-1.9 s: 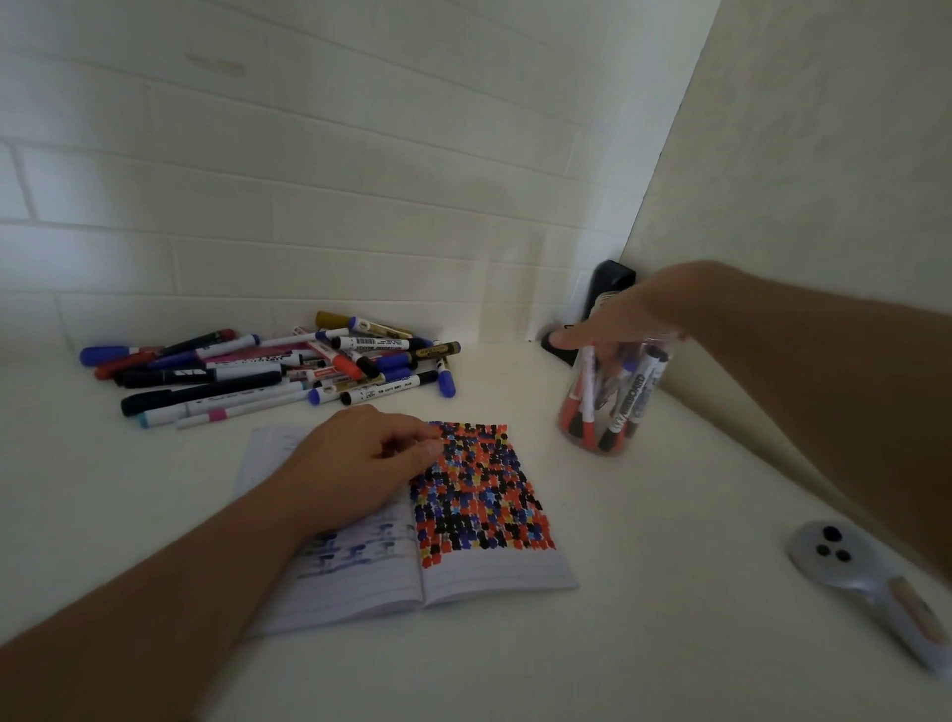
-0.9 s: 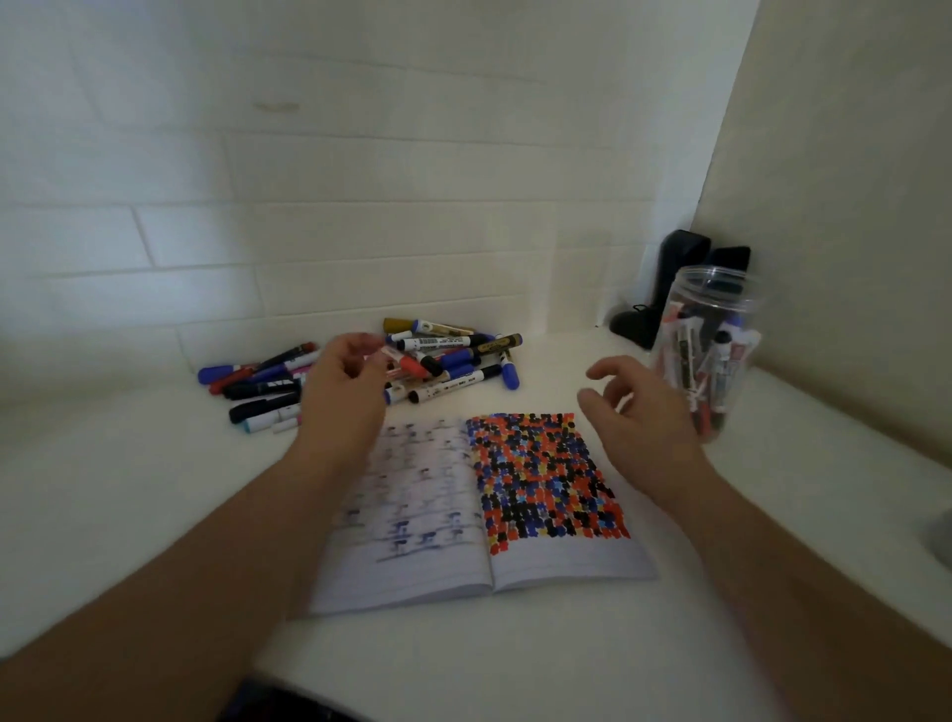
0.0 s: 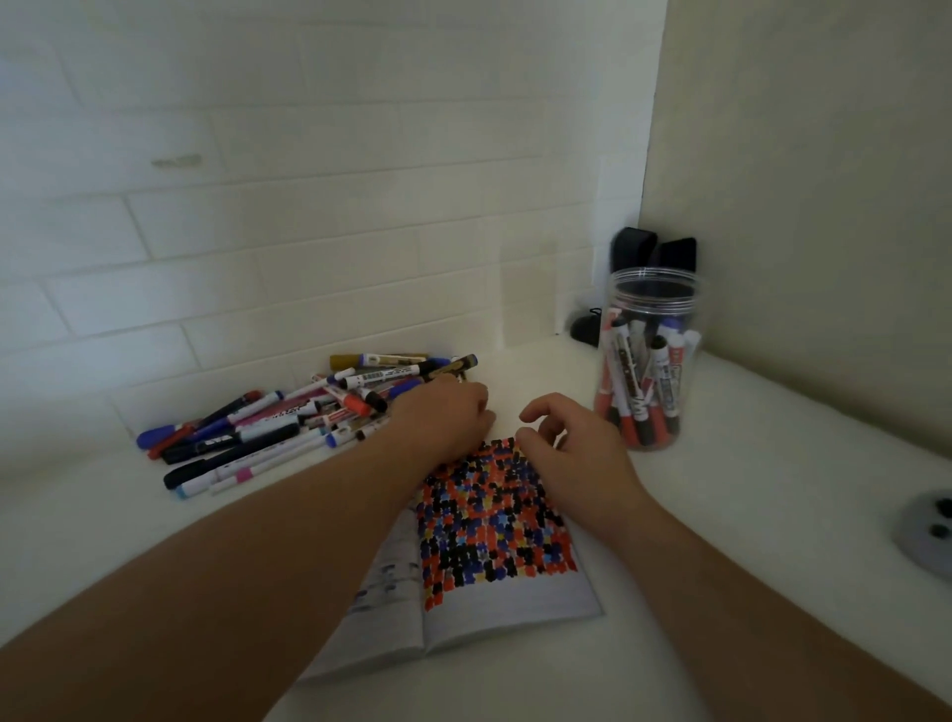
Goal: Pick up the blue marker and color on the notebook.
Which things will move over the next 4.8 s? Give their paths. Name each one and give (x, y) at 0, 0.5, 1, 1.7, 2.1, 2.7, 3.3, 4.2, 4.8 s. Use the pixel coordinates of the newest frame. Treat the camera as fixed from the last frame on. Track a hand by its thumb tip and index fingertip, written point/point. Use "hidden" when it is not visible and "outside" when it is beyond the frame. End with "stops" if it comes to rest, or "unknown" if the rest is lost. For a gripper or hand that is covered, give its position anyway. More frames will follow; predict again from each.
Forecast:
white marker with blue cap and red-gold label: (449, 408) (455, 412) (462, 469) (468, 499) (530, 461) (514, 500) (506, 520) stops
left hand: (491, 407)/(476, 411) (420, 438)/(429, 414) (439, 480)/(446, 453) (444, 508)/(445, 487) (444, 481)/(430, 464) (452, 540)/(443, 509) (457, 552)/(446, 522) stops
right hand: (521, 427)/(521, 421) (501, 430)/(520, 379) (459, 473)/(458, 453) (443, 499)/(453, 481) (497, 505)/(541, 468) (470, 521)/(487, 522) (468, 546)/(492, 548) stops

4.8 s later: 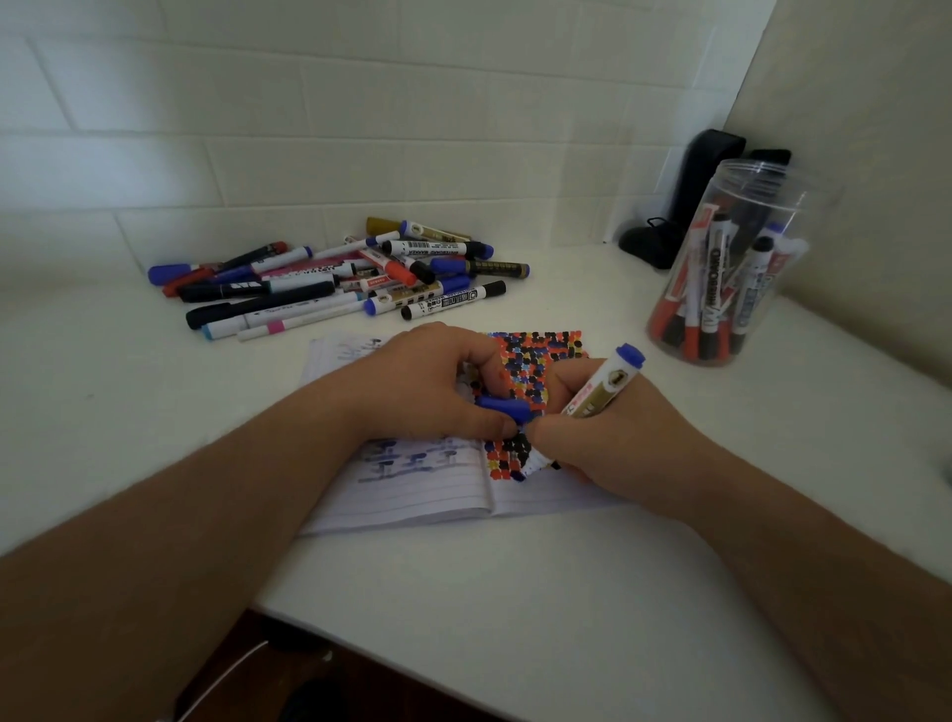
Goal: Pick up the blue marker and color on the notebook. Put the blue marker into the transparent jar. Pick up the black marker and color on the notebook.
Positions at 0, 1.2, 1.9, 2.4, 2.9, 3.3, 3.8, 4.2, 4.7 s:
white marker with blue cap and red-gold label: (586, 402) (560, 345) (553, 339) (777, 168) (772, 206) (741, 289) stops
white marker with black cap: (454, 299) (454, 299) (454, 299) (454, 299) (454, 299) (454, 299) (454, 299) (454, 299) (532, 280)
left hand: (516, 427)/(509, 399) (504, 361)/(510, 345) (504, 347)/(500, 317) (507, 348)/(523, 324) (510, 352)/(522, 338) (438, 297)/(457, 289) (449, 303)/(447, 277) (451, 295)/(445, 294) (521, 279)/(511, 297)
right hand: (529, 426)/(562, 427) (596, 335)/(555, 338) (589, 321)/(590, 346) (810, 119)/(905, 72) (780, 149)/(795, 146) (734, 198)/(736, 181) (554, 339)/(556, 313) (561, 333)/(562, 313) (559, 335)/(555, 257)

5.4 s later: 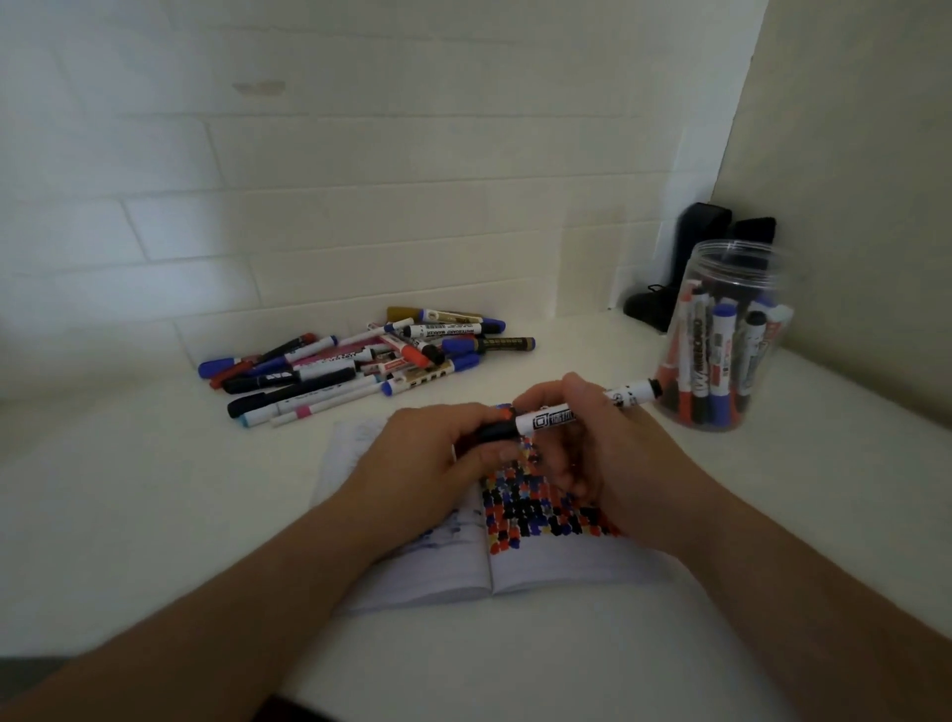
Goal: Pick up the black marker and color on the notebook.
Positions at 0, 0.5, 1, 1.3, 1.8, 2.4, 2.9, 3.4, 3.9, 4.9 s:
white marker with black cap: (565, 412) (576, 413) (522, 430) (534, 440) (536, 457) (558, 441) (676, 394) (602, 470) stops
left hand: (516, 442)/(521, 425) (524, 447)/(501, 451) (503, 431)/(497, 435) (504, 432)/(505, 445) (498, 434)/(506, 467) (497, 426)/(499, 466) (520, 485)/(514, 477) (526, 498)/(517, 476) stops
right hand: (559, 376)/(516, 414) (549, 401)/(537, 409) (521, 430)/(512, 420) (511, 440)/(498, 424) (497, 452)/(513, 453) (489, 474)/(548, 417) (618, 389)/(615, 389) (540, 501)/(569, 506) stops

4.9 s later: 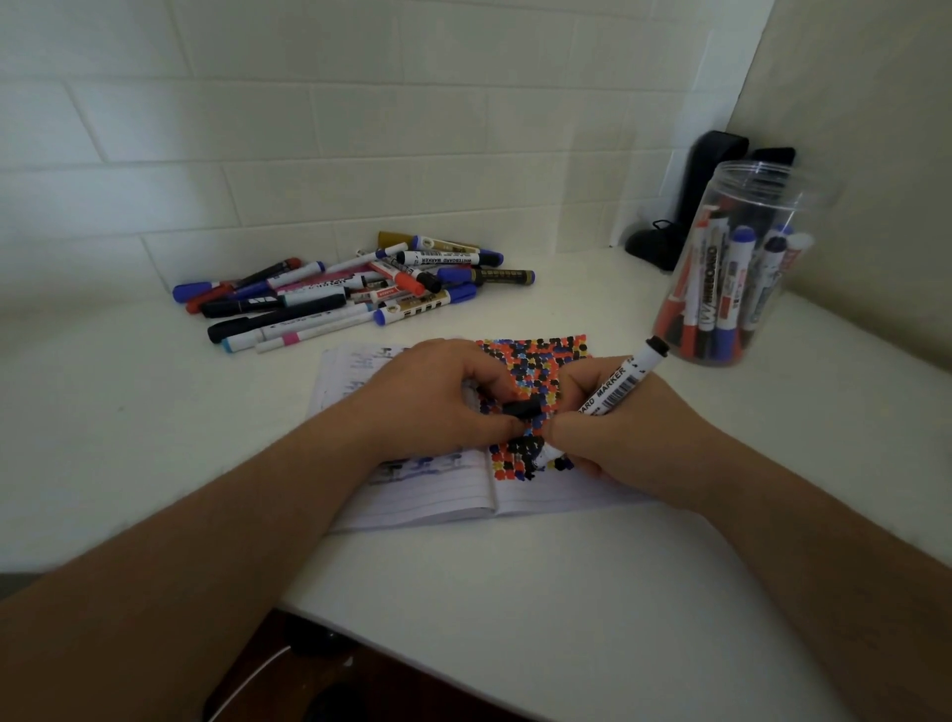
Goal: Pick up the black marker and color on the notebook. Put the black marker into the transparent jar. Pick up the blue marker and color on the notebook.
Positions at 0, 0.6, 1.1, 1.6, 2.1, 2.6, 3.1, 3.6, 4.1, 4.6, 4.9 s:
white marker with black cap: (601, 400) (655, 346) (629, 355) (590, 357) (574, 352) (594, 307) (867, 67) (810, 191) (769, 283) stops
left hand: (530, 424)/(520, 407) (524, 406)/(530, 391) (521, 399)/(534, 376) (513, 392)/(525, 376) (480, 359)/(501, 374) (500, 363)/(525, 346) (499, 342)/(515, 359) (500, 343)/(509, 349) (446, 301)/(443, 340) (404, 309)/(395, 306) (406, 312)/(388, 318)
right hand: (546, 426)/(574, 431) (586, 357)/(610, 359) (569, 357)/(585, 366) (600, 336)/(580, 351) (581, 332)/(574, 353) (610, 275)/(603, 306) (837, 72)/(916, 1) (744, 175)/(783, 240) (558, 338)/(556, 312) (558, 345)/(554, 326) (564, 339)/(562, 321)

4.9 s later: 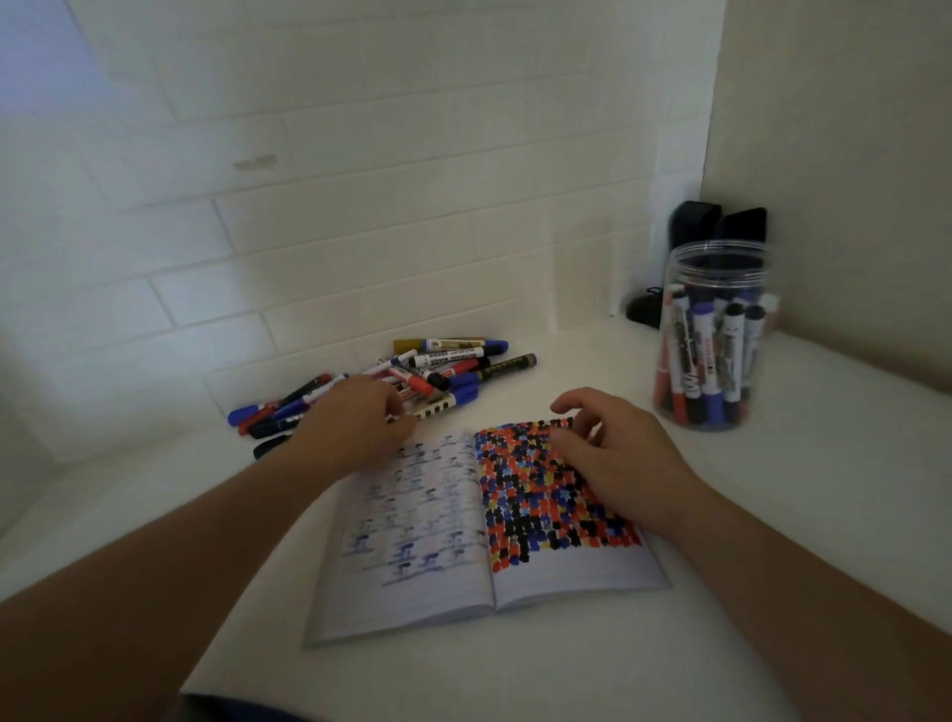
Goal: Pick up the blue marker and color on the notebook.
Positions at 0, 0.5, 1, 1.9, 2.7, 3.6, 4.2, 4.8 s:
white marker with blue cap and gold checkered label: (433, 406) (573, 397) (535, 470) (680, 386) (606, 498) (603, 500) (608, 493) (610, 488)
left hand: (416, 415)/(402, 421) (537, 459)/(528, 453) (525, 453)/(522, 460) (510, 484)/(535, 488) (522, 534)/(543, 471) (524, 534)/(545, 471) (522, 534)/(544, 472) (526, 518)/(542, 472)
right hand: (553, 427)/(550, 410) (572, 374)/(547, 384) (513, 471)/(529, 474) (653, 383)/(626, 343) (560, 509)/(585, 520) (559, 522)/(581, 527) (561, 509)/(586, 517) (561, 496)/(584, 509)

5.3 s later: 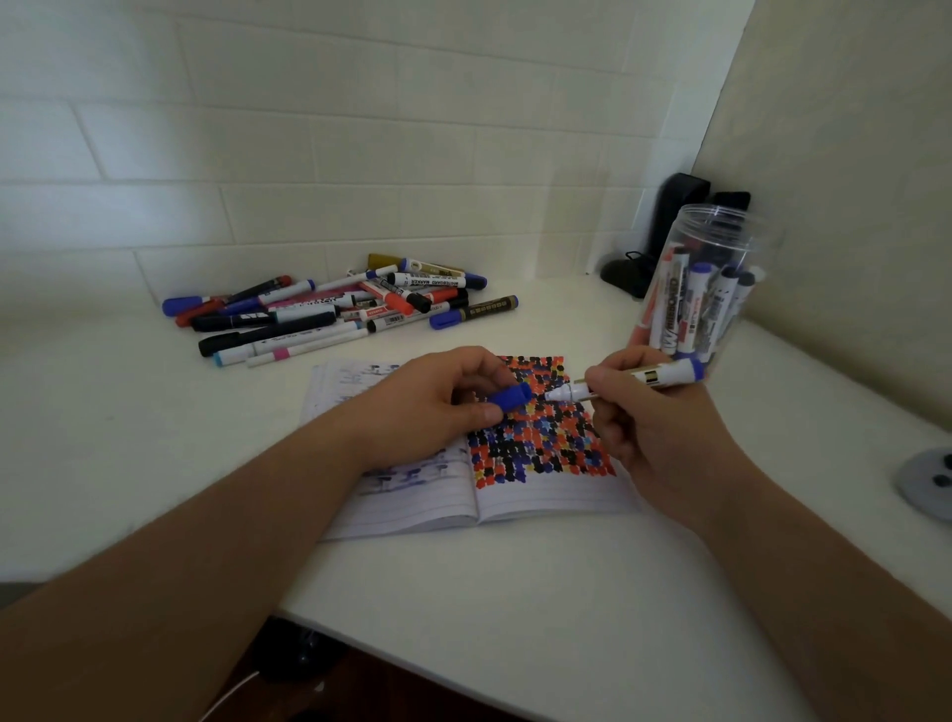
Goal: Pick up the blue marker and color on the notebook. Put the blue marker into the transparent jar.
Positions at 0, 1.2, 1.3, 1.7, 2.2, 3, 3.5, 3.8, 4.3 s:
white marker with blue cap and gold checkered label: (622, 383) (574, 394) (575, 395) (568, 395) (731, 261) (715, 268) stops
black and gold marker with blue cap: (474, 311) (474, 311) (474, 311) (474, 311) (474, 311) (474, 311) (474, 311) (474, 311) (513, 304)
left hand: (496, 413)/(513, 384) (495, 418)/(519, 385) (493, 419)/(515, 390) (487, 407)/(506, 386) (500, 401)/(522, 374) (504, 401)/(511, 390) (510, 435)/(512, 424) (481, 290)/(472, 291) (500, 297)/(476, 305)
right hand: (585, 373)/(595, 378) (578, 373)/(577, 388) (581, 369)/(583, 393) (572, 369)/(580, 394) (773, 232)/(838, 211) (689, 228)/(725, 274) (571, 360)/(573, 315) (580, 358)/(586, 312) (581, 350)/(582, 310)

